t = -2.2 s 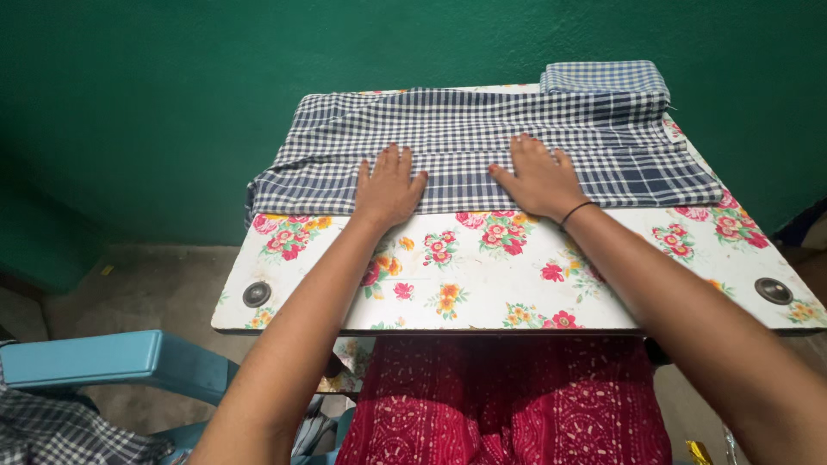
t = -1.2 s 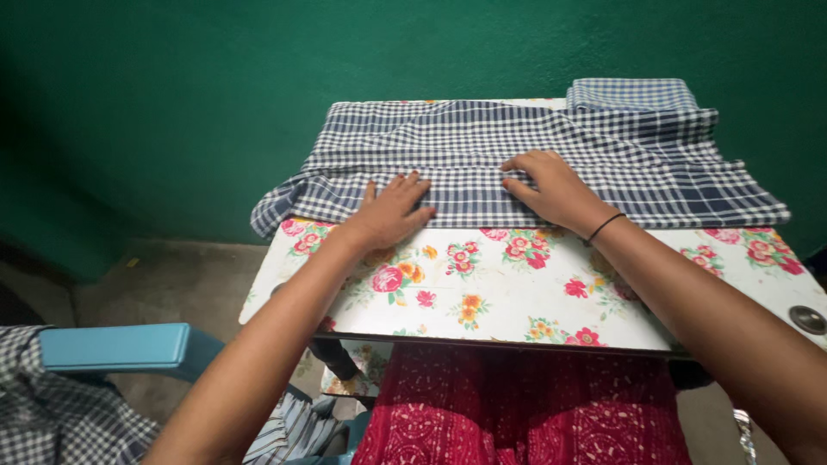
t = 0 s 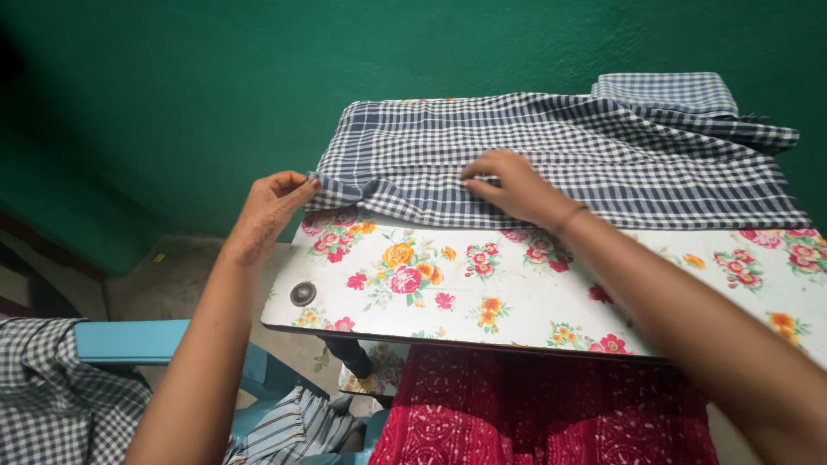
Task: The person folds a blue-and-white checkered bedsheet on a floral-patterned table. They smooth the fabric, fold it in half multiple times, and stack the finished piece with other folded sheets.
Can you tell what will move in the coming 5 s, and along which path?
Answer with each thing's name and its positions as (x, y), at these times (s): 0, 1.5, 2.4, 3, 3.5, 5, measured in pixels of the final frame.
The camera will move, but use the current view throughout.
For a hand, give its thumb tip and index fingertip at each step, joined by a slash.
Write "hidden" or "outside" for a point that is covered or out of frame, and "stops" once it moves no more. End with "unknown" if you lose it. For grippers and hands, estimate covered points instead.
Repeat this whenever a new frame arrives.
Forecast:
navy-and-white checkered bedsheet: (543, 158) (534, 167) (541, 170) (535, 166) (537, 163) (536, 181)
left hand: (315, 185)/(315, 192) (283, 189)/(284, 161) (315, 201)/(317, 179) (409, 204)/(394, 171) (384, 199)/(353, 170) (308, 214)/(290, 215)
right hand: (466, 188)/(464, 182) (403, 192)/(410, 178) (415, 181)/(413, 180) (439, 206)/(448, 172) (591, 183)/(607, 155) (501, 216)/(525, 178)

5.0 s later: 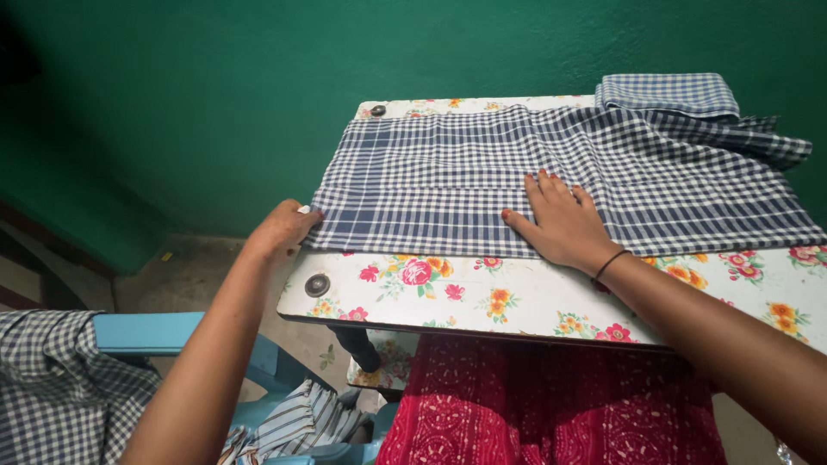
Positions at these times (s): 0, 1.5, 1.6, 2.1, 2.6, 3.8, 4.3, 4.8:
left hand: (320, 212)/(302, 213) (308, 210)/(315, 200) (305, 193)/(311, 186) (305, 177)/(303, 169) (314, 177)/(308, 166) (318, 174)/(312, 166) (319, 182)/(313, 174) (317, 185)/(311, 179)
right hand: (509, 214)/(531, 178) (472, 218)/(461, 208) (473, 212)/(466, 212) (450, 164)/(462, 169) (465, 170)/(479, 175) (579, 169)/(583, 151) (563, 156)/(576, 157) (555, 155)/(575, 154)

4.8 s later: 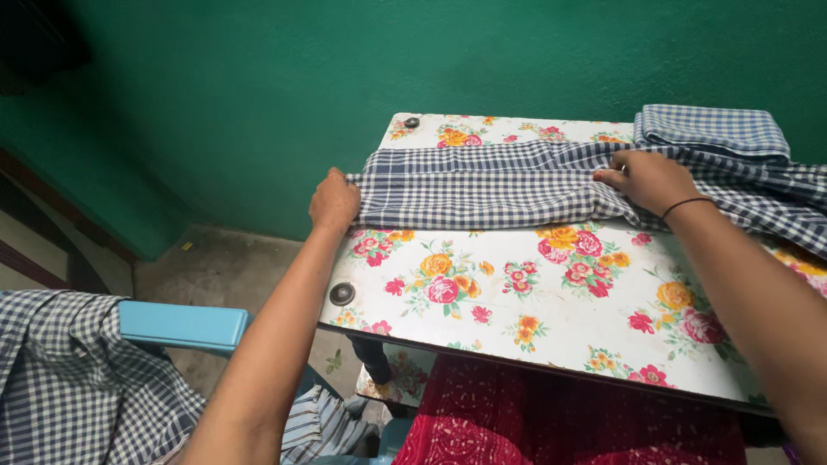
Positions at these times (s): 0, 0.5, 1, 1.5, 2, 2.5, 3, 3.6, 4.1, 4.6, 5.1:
navy-and-white checkered bedsheet: (575, 186) (599, 189) (610, 191) (610, 193) (609, 195) (566, 198) (518, 192) (504, 191) (498, 185) stops
left hand: (348, 184)/(342, 177) (390, 181)/(378, 174) (452, 179)/(461, 173) (456, 189)/(444, 165) (426, 177)/(417, 166) (356, 164)/(360, 158) (433, 176)/(427, 174) (472, 179)/(465, 176) (460, 176)/(451, 170) (426, 177)/(417, 170) (424, 164)/(416, 162)
right hand: (595, 175)/(615, 175) (651, 189)/(675, 190) (554, 194)/(546, 183) (512, 199)/(517, 172) (571, 192)/(577, 185) (464, 189)/(471, 183) (547, 197)/(534, 181) (611, 204)/(606, 195) (693, 211)/(677, 190) (693, 191)/(686, 180) (693, 171)/(697, 144)

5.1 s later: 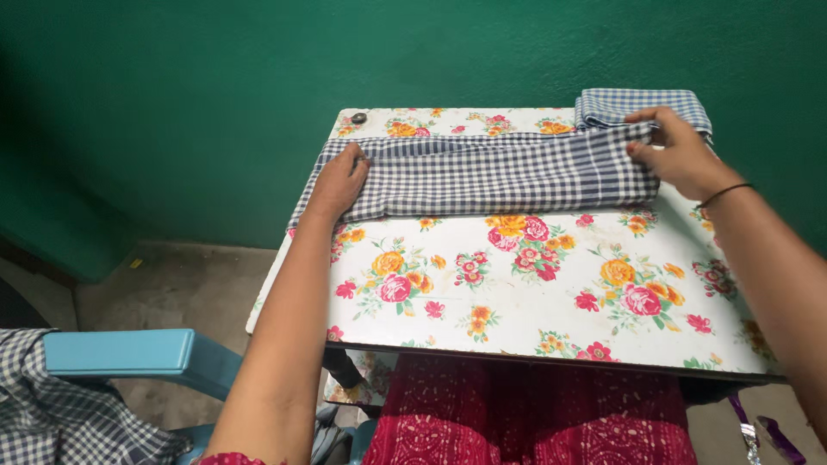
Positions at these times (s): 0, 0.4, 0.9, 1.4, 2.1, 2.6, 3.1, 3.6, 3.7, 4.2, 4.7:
navy-and-white checkered bedsheet: (439, 177) (439, 177) (441, 179) (447, 179) (444, 178) (452, 180) (459, 183) (460, 188) (460, 188) (459, 184) (482, 184)
left hand: (368, 162)/(360, 161) (378, 166)/(370, 159) (385, 166)/(377, 159) (426, 198)/(427, 170) (371, 157)/(362, 146) (453, 184)/(439, 159) (403, 179)/(385, 154) (381, 179)/(368, 162) (383, 181)/(368, 161) (438, 187)/(425, 163) (398, 178)/(374, 159)
right hand: (625, 149)/(627, 123) (628, 164)/(644, 132) (624, 149)/(614, 135) (465, 209)/(466, 175) (584, 181)/(602, 153) (544, 186)/(559, 156) (602, 193)/(625, 164) (663, 186)/(672, 176) (664, 182)/(663, 158) (476, 194)/(488, 164) (599, 184)/(620, 155)

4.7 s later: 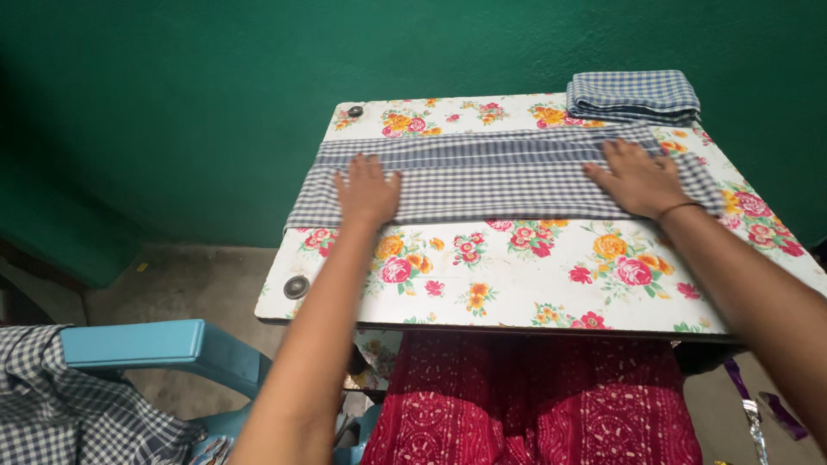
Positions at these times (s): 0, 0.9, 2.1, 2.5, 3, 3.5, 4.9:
navy-and-white checkered bedsheet: (476, 176) (508, 179) (496, 187) (494, 186) (495, 188) (494, 189) (460, 190)
left hand: (394, 173)/(370, 155) (437, 181)/(419, 158) (263, 222)/(261, 222) (253, 222)/(251, 223) (285, 224)/(286, 235) (285, 230)/(290, 229) (492, 194)/(489, 156)
right hand: (588, 171)/(607, 143) (500, 185)/(507, 159) (458, 186)/(462, 174) (459, 177)/(467, 176) (447, 185)/(445, 168) (446, 186)/(439, 169) (618, 203)/(619, 173)

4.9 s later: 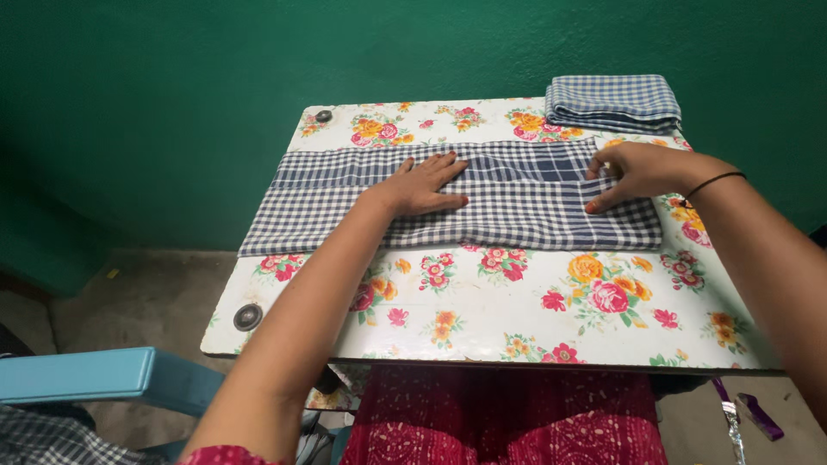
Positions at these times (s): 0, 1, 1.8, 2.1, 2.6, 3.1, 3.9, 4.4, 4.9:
navy-and-white checkered bedsheet: (433, 198) (417, 197) (413, 188) (409, 184) (413, 171) (411, 172) (414, 167) (411, 182) (418, 173)
left hand: (465, 203)/(463, 162) (429, 198)/(429, 184) (474, 220)/(484, 191) (465, 179)/(469, 173) (450, 147)/(451, 150) (446, 170)/(445, 157) (433, 143)/(437, 139) (425, 174)/(416, 169) (430, 159)/(427, 158)
right hand: (594, 213)/(596, 181) (575, 204)/(564, 187) (592, 228)/(564, 200) (614, 159)/(603, 158) (568, 161)/(577, 142) (569, 146)/(572, 149) (585, 143)/(597, 131) (596, 149)/(605, 131) (497, 174)/(493, 152)

